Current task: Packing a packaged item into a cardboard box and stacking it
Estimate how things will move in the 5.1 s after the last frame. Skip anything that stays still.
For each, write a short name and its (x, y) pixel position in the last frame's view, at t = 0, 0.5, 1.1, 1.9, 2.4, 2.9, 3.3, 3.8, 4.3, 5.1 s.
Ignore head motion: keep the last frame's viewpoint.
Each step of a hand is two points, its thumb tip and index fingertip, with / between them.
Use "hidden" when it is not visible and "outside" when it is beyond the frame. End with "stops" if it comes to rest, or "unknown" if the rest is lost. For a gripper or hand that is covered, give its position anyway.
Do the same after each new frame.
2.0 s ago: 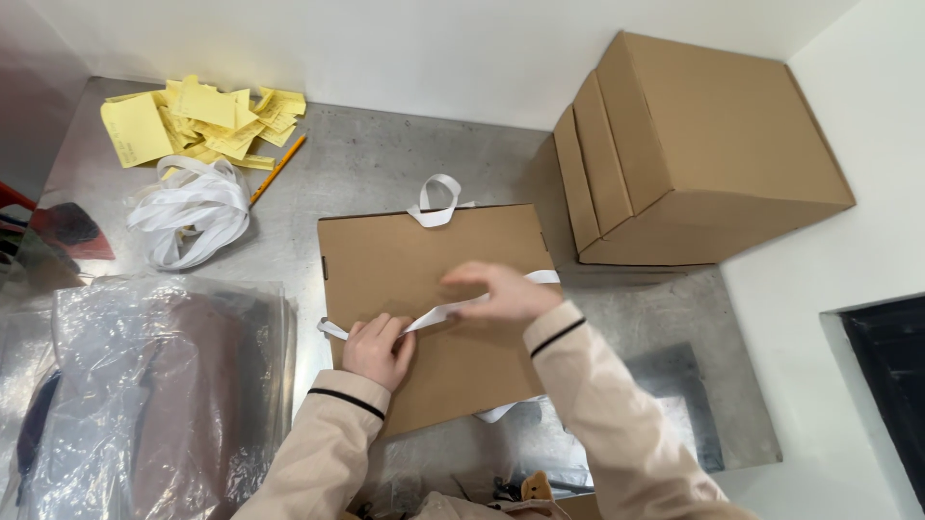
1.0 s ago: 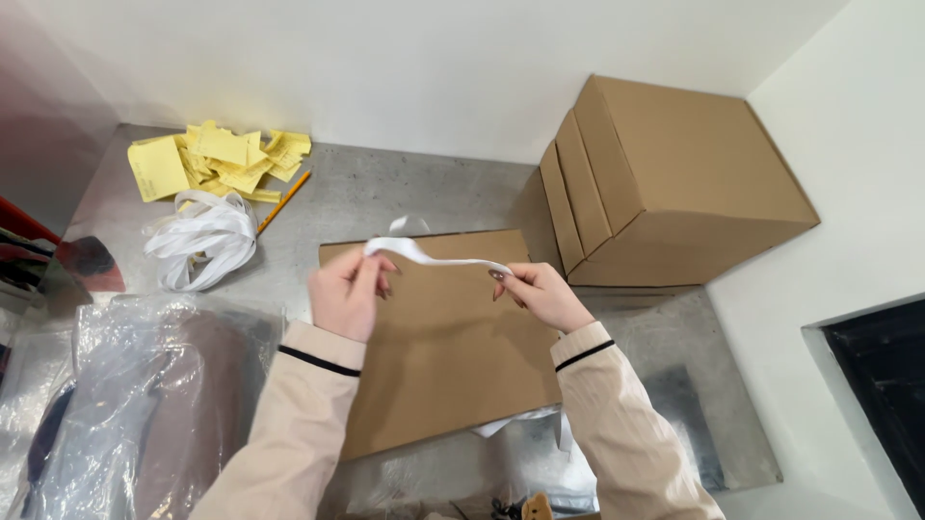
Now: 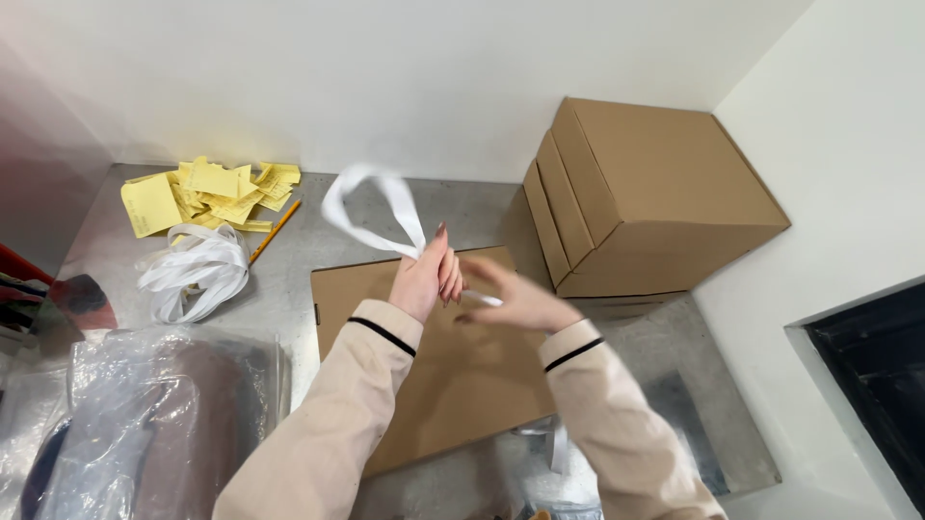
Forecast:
white ribbon: (397, 231) (403, 251) (447, 209) (504, 237) (495, 216) (509, 218) (544, 173) (469, 210) (461, 234) (445, 240)
left hand: (442, 224)/(439, 283) (438, 213)/(436, 277) (511, 324)/(504, 285) (350, 236)/(326, 265) (448, 113)/(431, 137) (531, 83)/(534, 105) (614, 77)/(618, 103) (307, 162)/(324, 169) (502, 300)/(499, 265) (484, 229)/(485, 206)
right hand: (462, 319)/(451, 260) (396, 316)/(388, 322) (450, 191)/(481, 249) (729, 155)/(706, 205) (555, 200)/(569, 222) (527, 240)/(530, 242) (508, 219)/(491, 207) (520, 231)/(533, 250) (434, 232)/(451, 243) (404, 329)/(403, 287)

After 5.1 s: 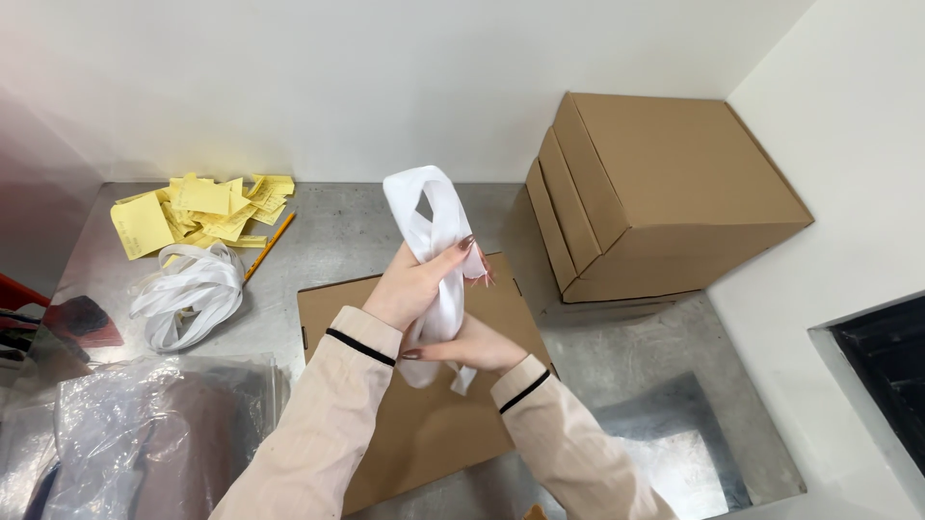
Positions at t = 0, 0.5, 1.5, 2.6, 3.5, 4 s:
white ribbon: (438, 267) (435, 285) (436, 300) (195, 277) (194, 298) (194, 298)
left hand: (479, 254)/(480, 227) (449, 298)/(443, 294) (478, 333)/(468, 315) (172, 291)/(178, 283) (320, 282)/(286, 262) (326, 297)/(299, 323)
right hand: (398, 362)/(398, 312) (466, 339)/(469, 337) (443, 303)/(440, 295) (372, 291)/(369, 293) (502, 265)/(512, 253) (506, 266)/(524, 280)

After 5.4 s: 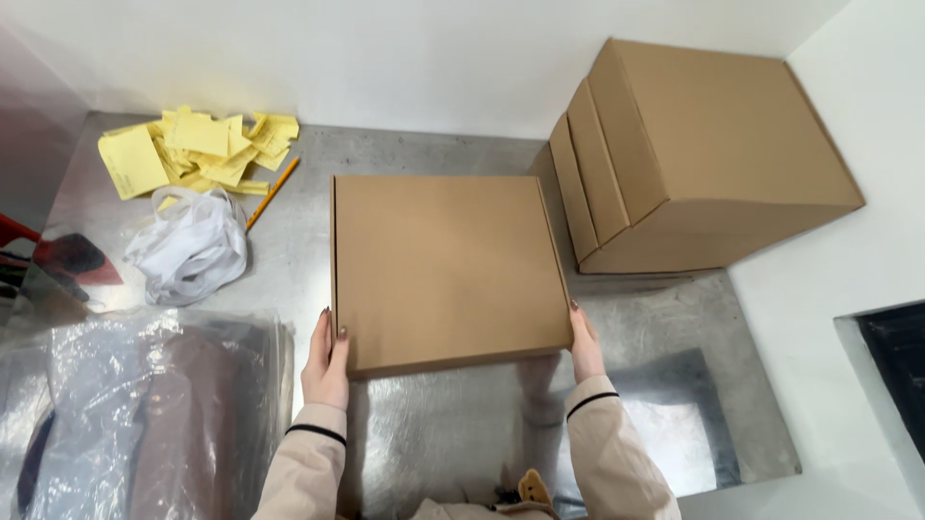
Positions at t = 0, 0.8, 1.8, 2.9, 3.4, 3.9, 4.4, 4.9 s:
flat brown cardboard box: (448, 272) (450, 267) (456, 283) (453, 163) (449, 179) stops
teal garment in clear plastic bag: hidden hidden hidden (440, 222) (438, 226) (433, 237) (450, 241) (338, 363)
left hand: (343, 330)/(326, 312) (350, 339)/(335, 342) (311, 255)/(317, 274) (370, 68)/(286, 10) (394, 224)/(368, 205) (391, 227)/(368, 234) (402, 231)/(393, 235) (307, 418)/(304, 419)
right hand: (566, 298)/(567, 300) (559, 321)/(578, 342) (667, 273)/(634, 298) (537, 108)/(603, 45) (494, 232)/(519, 202) (485, 221)/(518, 211) (498, 220)/(507, 223) (399, 262)/(395, 240)

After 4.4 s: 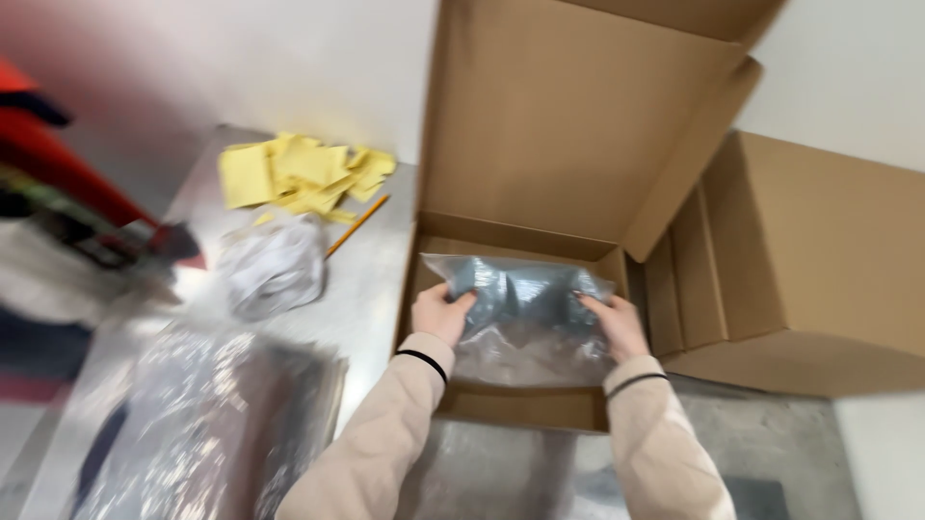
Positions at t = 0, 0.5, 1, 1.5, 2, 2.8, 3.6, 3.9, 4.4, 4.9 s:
flat brown cardboard box: (528, 238) (528, 238) (528, 238) (528, 238) (528, 238) (528, 238) (524, 233) (527, 236) (538, 328) (521, 351)
teal garment in clear plastic bag: (523, 315) (392, 464) outside outside outside outside stops
left hand: (475, 291)/(464, 292) (349, 482)/(345, 480) outside outside outside (437, 454)/(408, 411) (431, 112)/(414, 127) (427, 154)/(415, 173) (451, 300)/(416, 342) (374, 464)/(409, 412)
right hand: (574, 298)/(582, 300) (476, 343)/(475, 317) (287, 427)/(304, 352) outside/(309, 445) (287, 504)/(302, 437) (497, 367)/(472, 344) (694, 147)/(686, 177) (701, 188)/(692, 221) (705, 354)/(771, 304) (710, 494)/(683, 428)

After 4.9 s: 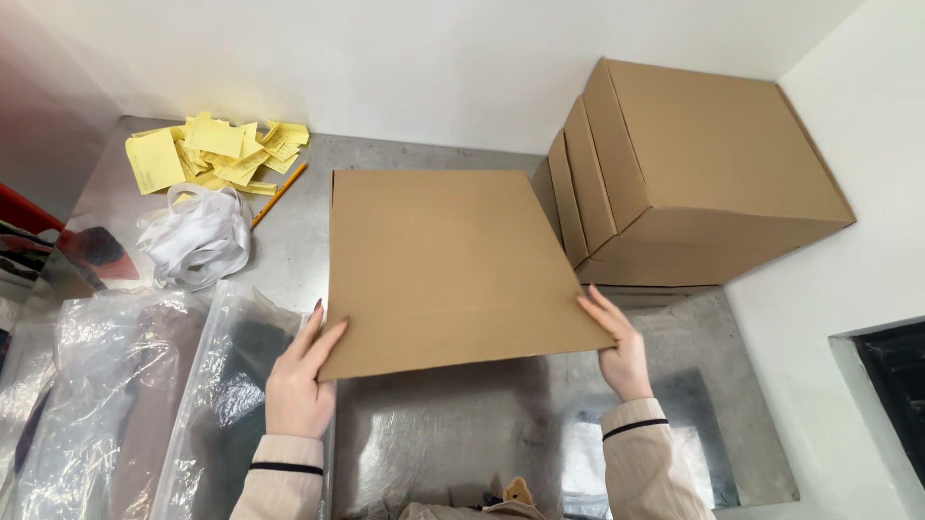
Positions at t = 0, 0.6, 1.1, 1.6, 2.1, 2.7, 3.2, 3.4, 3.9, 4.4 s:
flat brown cardboard box: (448, 274) (446, 268) (479, 228) (480, 205) (479, 194) (475, 196) (470, 196) (464, 190) (473, 194) (474, 265)
left hand: (316, 377)/(341, 324) (333, 375)/(349, 331) (301, 179)/(308, 203) (315, 139)/(302, 162) (303, 124)/(289, 173) (307, 127)/(293, 175) (346, 152)/(306, 80) (353, 155)/(349, 129) (339, 152)/(322, 113) (326, 293)/(291, 246)
right hand: (611, 350)/(581, 300) (593, 353)/(567, 314) (688, 210)/(643, 194) (666, 174)/(648, 156) (679, 158)/(649, 176) (671, 156)/(636, 161) (627, 185)/(610, 141) (597, 181)/(587, 149) (594, 177)/(620, 140) (595, 307)/(671, 246)

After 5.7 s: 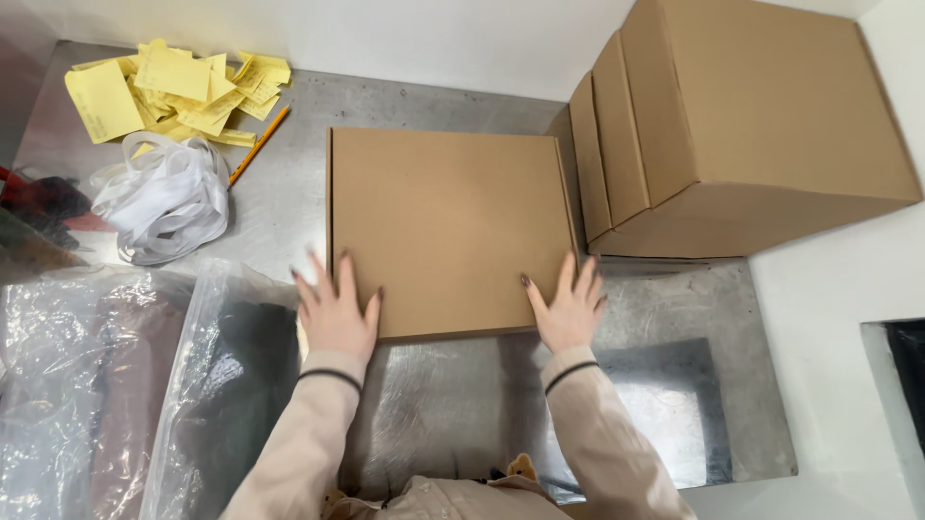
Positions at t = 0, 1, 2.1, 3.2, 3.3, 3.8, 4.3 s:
flat brown cardboard box: (448, 234) (442, 282) (873, 125) (884, 79) stops
left hand: (382, 293)/(345, 252) (305, 346)/(286, 322) (834, 179)/(741, 128) (654, 223)/(609, 172) (572, 253)/(536, 209) (424, 299)/(384, 269) (396, 373)/(357, 338)
right hand: (525, 284)/(569, 255) (640, 326)/(633, 301) (872, 241)/outside (730, 237)/(793, 190) (656, 261)/(701, 211) (490, 277)/(507, 227) (463, 370)/(484, 317)

